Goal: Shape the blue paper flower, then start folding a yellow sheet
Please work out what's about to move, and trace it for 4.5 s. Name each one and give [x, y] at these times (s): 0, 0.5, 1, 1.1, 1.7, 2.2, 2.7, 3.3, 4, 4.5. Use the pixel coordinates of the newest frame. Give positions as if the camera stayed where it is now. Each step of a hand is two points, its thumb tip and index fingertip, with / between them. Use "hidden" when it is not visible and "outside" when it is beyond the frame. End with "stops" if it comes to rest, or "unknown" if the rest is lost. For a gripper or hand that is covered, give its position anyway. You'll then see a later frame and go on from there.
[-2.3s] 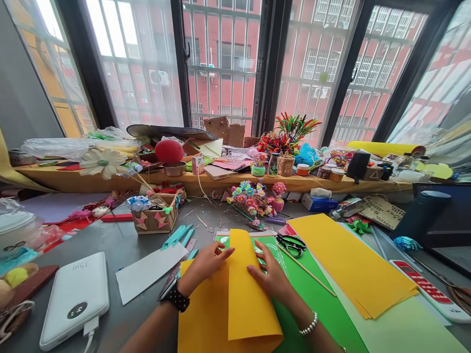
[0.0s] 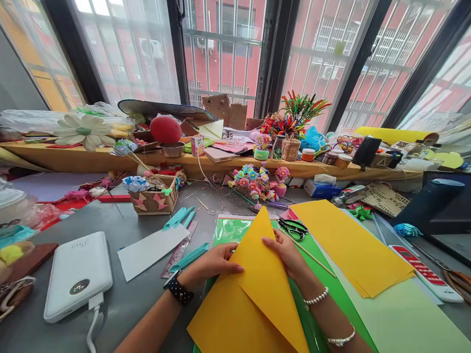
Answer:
yellow paper sheet: [255, 294] [256, 296] [252, 301] [255, 302] [247, 257] [258, 219] [240, 236] stops
left hand: [248, 272]/[254, 258] [246, 250]/[240, 256] [245, 267]/[237, 275] [245, 272]/[236, 280] [261, 202]/[255, 198] [252, 198]/[264, 201] [236, 204]/[245, 208] [232, 203]/[240, 205] unknown
right hand: [263, 238]/[262, 232] [261, 241]/[264, 230] [262, 237]/[257, 238] [262, 239]/[257, 239] [265, 193]/[264, 183] [280, 193]/[282, 186] [274, 198]/[275, 194] [266, 197]/[269, 195] [281, 193]/[278, 190] [284, 196]/[284, 194]

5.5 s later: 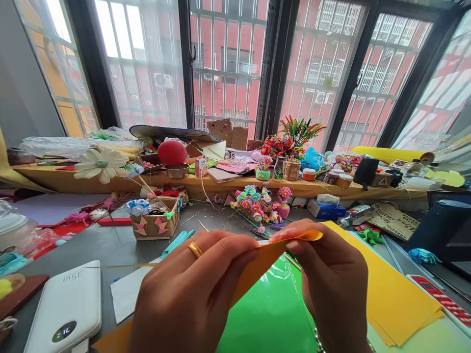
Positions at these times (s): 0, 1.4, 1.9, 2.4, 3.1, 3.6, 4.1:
yellow paper sheet: [249, 272] [252, 265] [253, 264] stops
left hand: [246, 249]/[255, 256] [253, 254]/[260, 254] [250, 256]/[260, 258] [246, 258]/[263, 256] [240, 257]/[260, 254] unknown
right hand: [283, 239]/[286, 238] [282, 243]/[287, 239] [289, 243]/[295, 243] [294, 238]/[294, 239] [293, 238]/[297, 239] [293, 239]/[299, 244] [298, 241]/[299, 244]

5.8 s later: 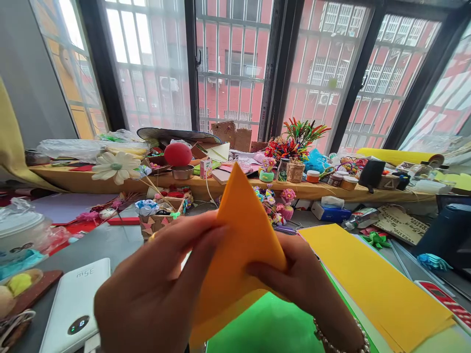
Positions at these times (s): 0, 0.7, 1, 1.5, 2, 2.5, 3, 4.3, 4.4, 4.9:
yellow paper sheet: [234, 255] [272, 239] [272, 238] [272, 238] [271, 241] [273, 243] [268, 239] [260, 221] [261, 226] [255, 217]
right hand: [244, 267]/[248, 264] [287, 216]/[288, 212] [286, 215]/[286, 212] [285, 218]/[287, 212] [286, 214]/[287, 211] [279, 220]/[281, 216] [295, 218]/[298, 218] [288, 223]/[289, 224] [290, 220]/[292, 225] [287, 223]/[289, 225]

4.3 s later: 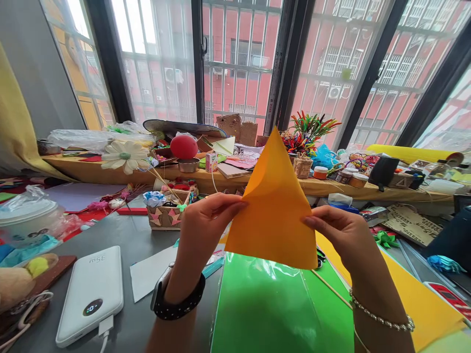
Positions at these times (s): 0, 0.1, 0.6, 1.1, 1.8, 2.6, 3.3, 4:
yellow paper sheet: [272, 216] [274, 221] [267, 212] [257, 205] [238, 209] [236, 220] [279, 221] [271, 238]
left hand: [246, 202]/[246, 202] [246, 202]/[247, 202] [239, 198]/[240, 196] [228, 194]/[227, 190] [211, 190]/[206, 185] [201, 188]/[198, 184] [250, 220]/[259, 222] [259, 239]/[267, 234]
right hand: [301, 219]/[301, 219] [303, 215]/[305, 220] [300, 218]/[301, 221] [295, 220]/[298, 224] [287, 216]/[288, 220] [288, 214]/[291, 221] [308, 227]/[314, 210] [302, 229]/[309, 222]

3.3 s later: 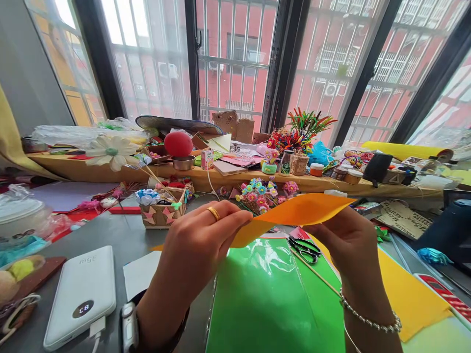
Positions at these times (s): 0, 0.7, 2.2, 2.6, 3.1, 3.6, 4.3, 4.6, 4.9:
yellow paper sheet: [272, 218] [263, 235] [269, 252] [269, 251] [274, 253] [277, 254] [282, 254] [285, 258] [287, 255]
left hand: [242, 217]/[252, 218] [251, 236]/[259, 231] [271, 230]/[279, 237] [268, 227]/[276, 239] [277, 233]/[282, 242] [273, 238]/[281, 250] [279, 242]/[291, 250] [278, 246]/[295, 256] [278, 242]/[296, 254]
right hand: [301, 223]/[307, 206] [295, 225]/[302, 218] [302, 224]/[300, 225] [300, 221]/[299, 227] [303, 229]/[306, 225] [309, 230]/[315, 229] [317, 244]/[317, 244] [334, 234]/[322, 245] [353, 232]/[323, 233]

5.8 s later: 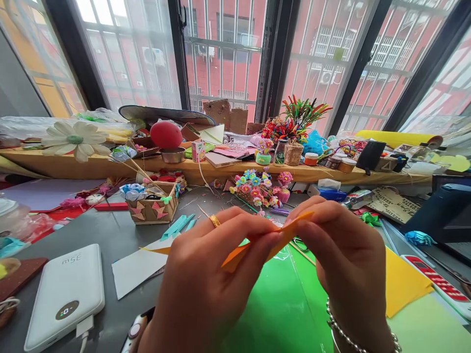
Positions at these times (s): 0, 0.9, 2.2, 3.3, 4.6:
yellow paper sheet: [272, 246] [271, 248] [263, 239] [286, 277] [289, 292]
left hand: [271, 231]/[278, 243] [264, 234]/[277, 244] [249, 221]/[248, 220] [258, 218]/[258, 218] [256, 208]/[257, 209]
right hand: [296, 225]/[299, 232] [300, 221]/[299, 224] [272, 217]/[271, 215] [278, 236]/[274, 236] [272, 232]/[280, 248]

